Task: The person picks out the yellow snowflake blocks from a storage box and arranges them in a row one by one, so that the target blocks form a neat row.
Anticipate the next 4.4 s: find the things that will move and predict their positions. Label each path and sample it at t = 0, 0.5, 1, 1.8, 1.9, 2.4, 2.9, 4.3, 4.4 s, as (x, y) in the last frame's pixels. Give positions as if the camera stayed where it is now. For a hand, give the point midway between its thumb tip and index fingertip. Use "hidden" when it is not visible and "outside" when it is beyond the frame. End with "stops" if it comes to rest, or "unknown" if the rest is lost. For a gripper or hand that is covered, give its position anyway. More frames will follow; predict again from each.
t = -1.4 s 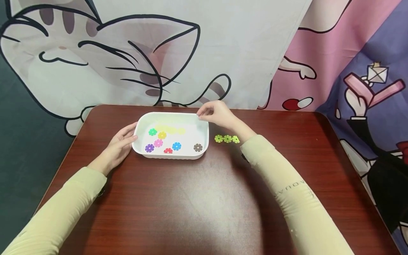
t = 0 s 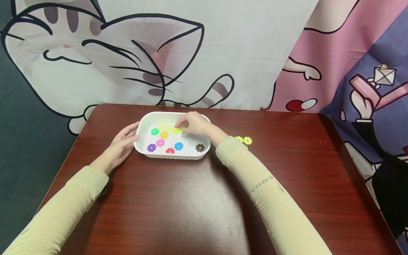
yellow snowflake block: (182, 131) (182, 131) (180, 136) (179, 137) (179, 137) (179, 135) (184, 129) (237, 128) (240, 129)
right hand: (177, 131) (180, 132) (178, 135) (176, 139) (176, 139) (175, 137) (180, 128) (234, 126) (237, 127)

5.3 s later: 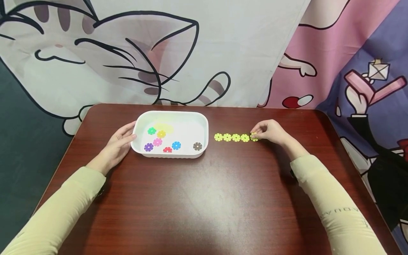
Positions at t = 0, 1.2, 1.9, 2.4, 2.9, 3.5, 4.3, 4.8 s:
right hand: (252, 136) (251, 137) (244, 127) (226, 116) (204, 114) (182, 119) (167, 129) (166, 129)

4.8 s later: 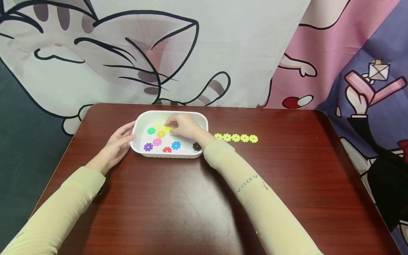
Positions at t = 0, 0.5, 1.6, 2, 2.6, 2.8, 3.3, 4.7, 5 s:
yellow snowflake block: (168, 129) (169, 129) (168, 130) (167, 130) (165, 125) (166, 121) (174, 115) (232, 119) (246, 123)
right hand: (166, 129) (166, 131) (166, 129) (165, 127) (164, 121) (165, 117) (174, 111) (235, 114) (248, 119)

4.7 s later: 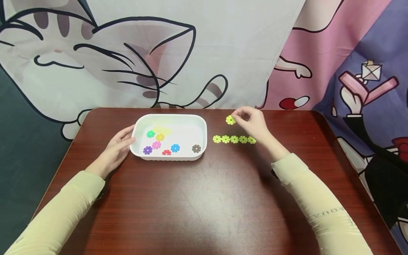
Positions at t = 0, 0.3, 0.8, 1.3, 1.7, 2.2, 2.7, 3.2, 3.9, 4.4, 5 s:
yellow snowflake block: (230, 120) (243, 125) (259, 135) (261, 139) stops
right hand: (233, 116) (246, 120) (261, 131) (264, 136) (262, 137) (262, 136) (261, 132) (248, 124) (218, 115) (196, 117) (174, 123)

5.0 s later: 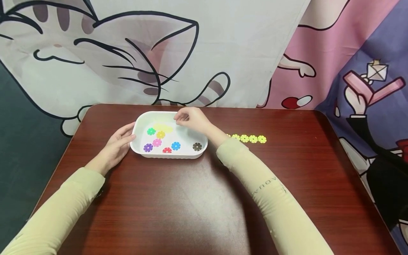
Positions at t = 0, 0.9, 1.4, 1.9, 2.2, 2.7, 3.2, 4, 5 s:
yellow snowflake block: (162, 128) (162, 128) (162, 128) (162, 129) (164, 130) (164, 130) (164, 128) (194, 117) (247, 119)
right hand: (175, 121) (163, 125) (159, 127) (161, 130) (161, 130) (160, 127) (162, 123) (193, 112) (247, 114)

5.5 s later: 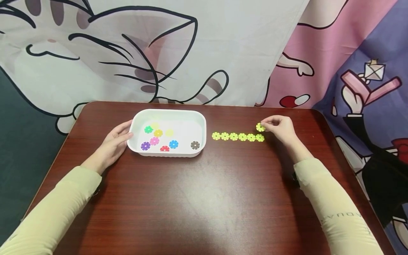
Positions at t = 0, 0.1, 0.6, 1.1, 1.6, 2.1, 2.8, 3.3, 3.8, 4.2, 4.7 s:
yellow snowflake block: (261, 127) (263, 129) (271, 135) (271, 138) stops
right hand: (262, 122) (265, 124) (273, 131) (272, 134) (271, 135) (271, 135) (270, 135) (265, 130) (239, 121) (215, 117) (188, 118)

